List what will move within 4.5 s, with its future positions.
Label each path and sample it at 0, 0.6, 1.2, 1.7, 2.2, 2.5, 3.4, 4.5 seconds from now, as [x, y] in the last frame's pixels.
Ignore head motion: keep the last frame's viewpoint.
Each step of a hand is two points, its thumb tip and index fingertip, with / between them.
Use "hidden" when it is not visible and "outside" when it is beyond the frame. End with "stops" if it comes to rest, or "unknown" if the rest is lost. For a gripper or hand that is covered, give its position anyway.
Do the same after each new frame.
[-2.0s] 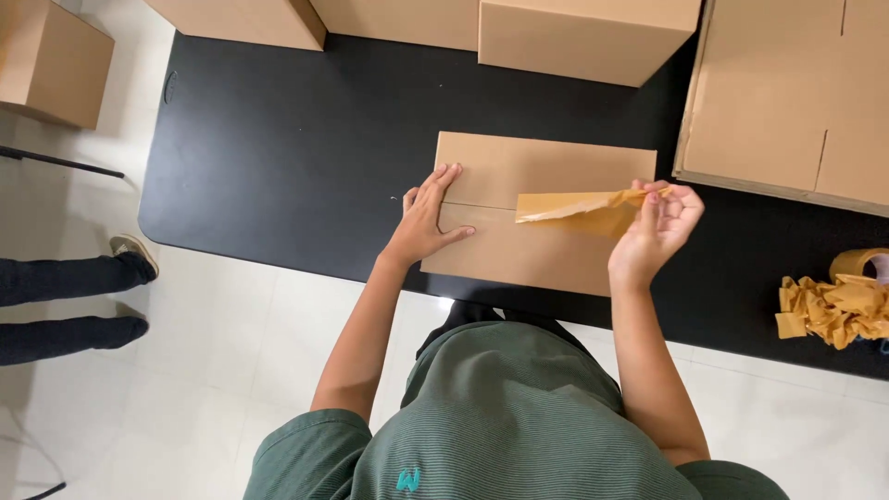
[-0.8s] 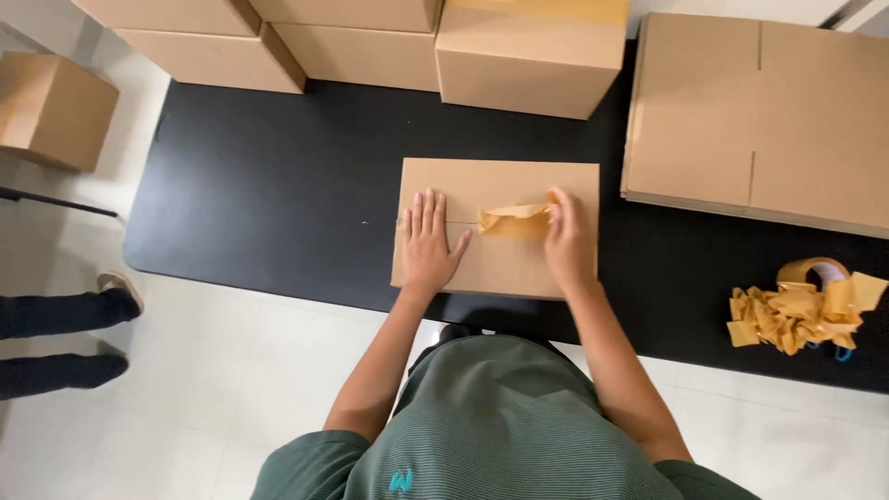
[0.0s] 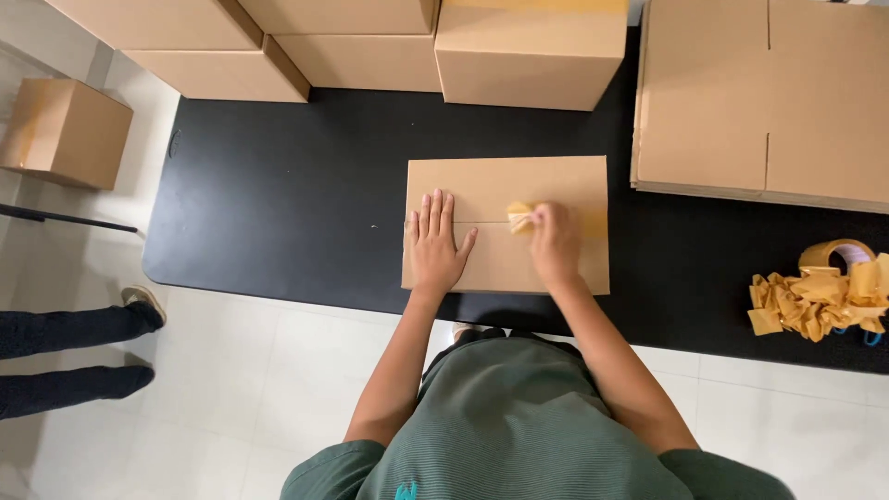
strip of tan packing tape: [528, 217] [612, 222] [568, 216] [619, 225] [619, 223] [609, 223] [688, 246] [596, 237]
right hand: [528, 218]/[533, 221] [644, 232]/[654, 228] [542, 233]/[570, 211] [625, 227]/[639, 218] [641, 222]/[647, 216] [580, 224]/[625, 211] [705, 243]/[695, 240] [598, 238]/[599, 224]

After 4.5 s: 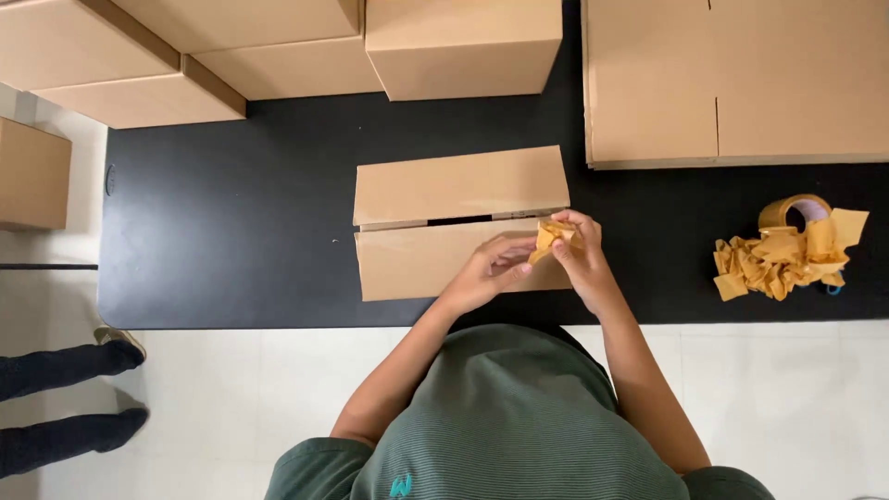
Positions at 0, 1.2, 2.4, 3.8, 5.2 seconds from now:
brown cardboard box: [463, 222] [458, 221] [461, 216] [444, 215] [516, 148]
strip of tan packing tape: [553, 237] [759, 265] hidden hidden hidden
left hand: [536, 264]/[539, 239] [588, 266]/[598, 249] [429, 233]/[420, 165] [315, 246]/[324, 184] [385, 265]/[388, 253]
right hand: [555, 239]/[555, 221] [753, 276]/[760, 287] [560, 256]/[549, 279] [463, 258]/[478, 255] [695, 202]/[665, 163]

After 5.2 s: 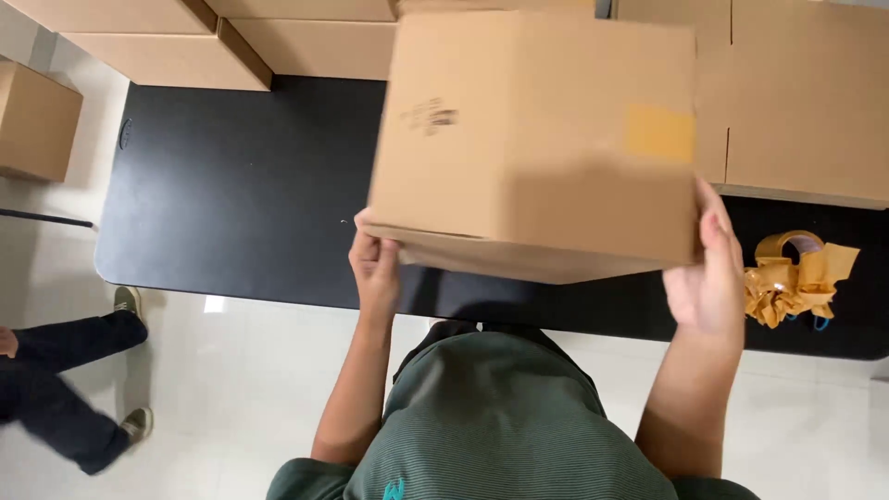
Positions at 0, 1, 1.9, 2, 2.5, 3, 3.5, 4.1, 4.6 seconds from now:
brown cardboard box: [535, 146] [495, 227] [540, 212] [557, 223] [529, 220] [535, 223] stops
strip of tan packing tape: [658, 133] [490, 221] [483, 188] [476, 193] [446, 214] [446, 214] [446, 214] [450, 220] [437, 220]
left hand: [397, 240]/[400, 230] [420, 307]/[417, 310] [386, 244]/[392, 234] [412, 258]/[418, 248] [404, 212]/[407, 184] [455, 196]/[478, 200] [458, 196]/[475, 198] [459, 197]/[456, 213] [474, 209]/[473, 201]
right hand: [707, 209]/[680, 172] [439, 277]/[425, 250] [566, 270]/[555, 255] [529, 271]/[516, 255] [469, 271]/[454, 253] [473, 269]/[458, 257] stops

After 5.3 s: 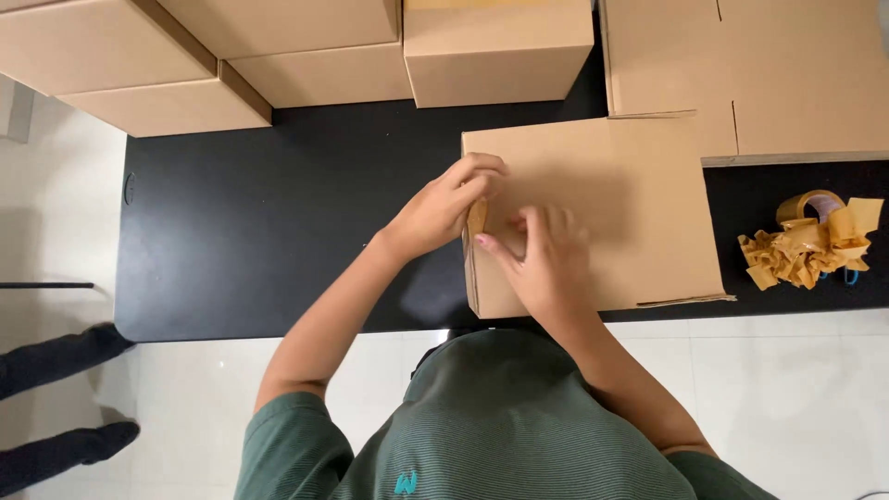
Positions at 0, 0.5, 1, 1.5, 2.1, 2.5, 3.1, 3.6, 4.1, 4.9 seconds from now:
brown cardboard box: [590, 215] [569, 209] [499, 203] [532, 215] [541, 217] [548, 218] [547, 217] [547, 218] [532, 217] [519, 216]
strip of tan packing tape: [476, 218] [464, 196] [520, 201] [547, 214] [581, 211] [587, 212] [634, 208] [678, 205] [528, 192] [449, 220]
left hand: [492, 197]/[491, 202] [422, 186]/[416, 159] [391, 220]/[360, 197] [451, 226]/[395, 179] [613, 262]/[567, 173] [615, 260]/[566, 173] [615, 254]/[569, 171] [568, 223]/[522, 167] [495, 226]/[490, 219] [485, 266]/[434, 183]
right hand: [486, 237]/[517, 216] [475, 204]/[491, 211] [660, 183]/[657, 190] [677, 210]/[677, 211] [691, 189]/[708, 224] [690, 178]/[710, 210] [706, 174]/[730, 205] [723, 169]/[698, 134] [581, 134]/[553, 92] [485, 216]/[461, 207]

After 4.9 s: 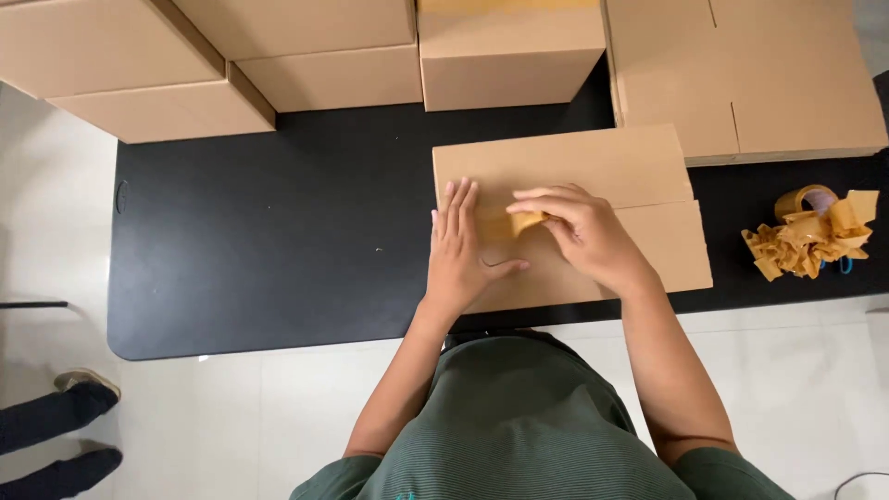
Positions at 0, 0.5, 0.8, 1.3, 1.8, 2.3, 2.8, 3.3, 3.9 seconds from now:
strip of tan packing tape: [524, 219] [419, 214] [394, 200] [406, 189] [391, 177] [610, 181] [825, 228] [801, 240] hidden
left hand: [530, 268]/[476, 185] [488, 229]/[423, 191] [440, 228]/[441, 215] [398, 220]/[421, 222] [410, 241]/[350, 181] [538, 229]/[503, 152] [620, 230]/[624, 214] [699, 243]/[703, 217] [581, 206]/[559, 175]
right hand: [537, 217]/[514, 208] [429, 206]/[382, 196] [403, 190]/[352, 155] [427, 167]/[386, 147] [442, 167]/[394, 133] [600, 200]/[597, 170] [825, 243]/[835, 214] [777, 255]/[809, 241] [770, 222]/[824, 208]

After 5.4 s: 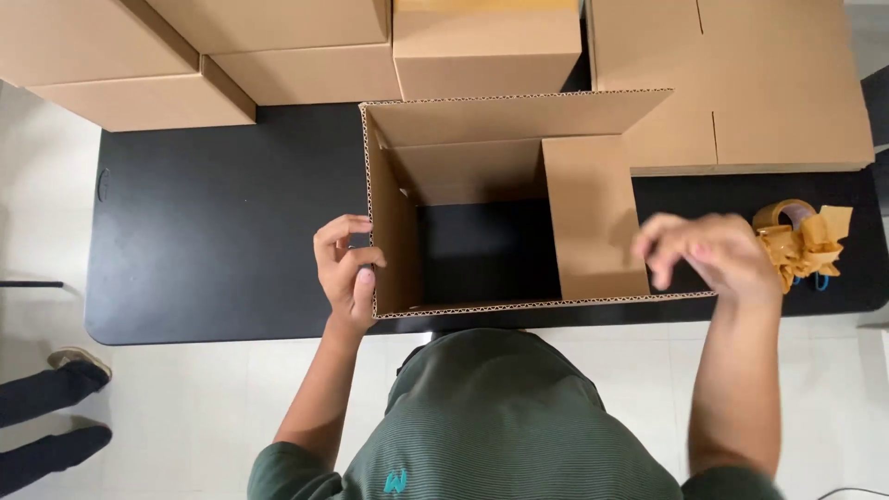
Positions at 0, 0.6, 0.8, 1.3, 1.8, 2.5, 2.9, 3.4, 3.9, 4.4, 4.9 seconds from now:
brown cardboard box: [507, 208] [515, 204] [542, 203] [548, 210] [520, 241] [747, 159] [761, 158] [780, 144] [762, 114] [734, 86] [731, 74]
left hand: [357, 270]/[384, 265] [373, 280]/[387, 271] [374, 294]/[379, 233] [449, 317]/[392, 231] [388, 304]/[390, 303] [584, 266]/[659, 231] [635, 243]/[685, 228] [686, 253]/[717, 234] [664, 212]/[687, 198] [611, 192]/[635, 175] [600, 185]/[627, 165]
right hand: [685, 239]/[658, 267] [635, 233]/[649, 238] [716, 193]/[700, 221] [712, 162]/[679, 166] [602, 197]/[603, 176] outside/[868, 184] [859, 225]/[844, 196] [761, 237]/[744, 198] [695, 215]/[684, 185] [669, 188]/[656, 159] [665, 174]/[652, 149]

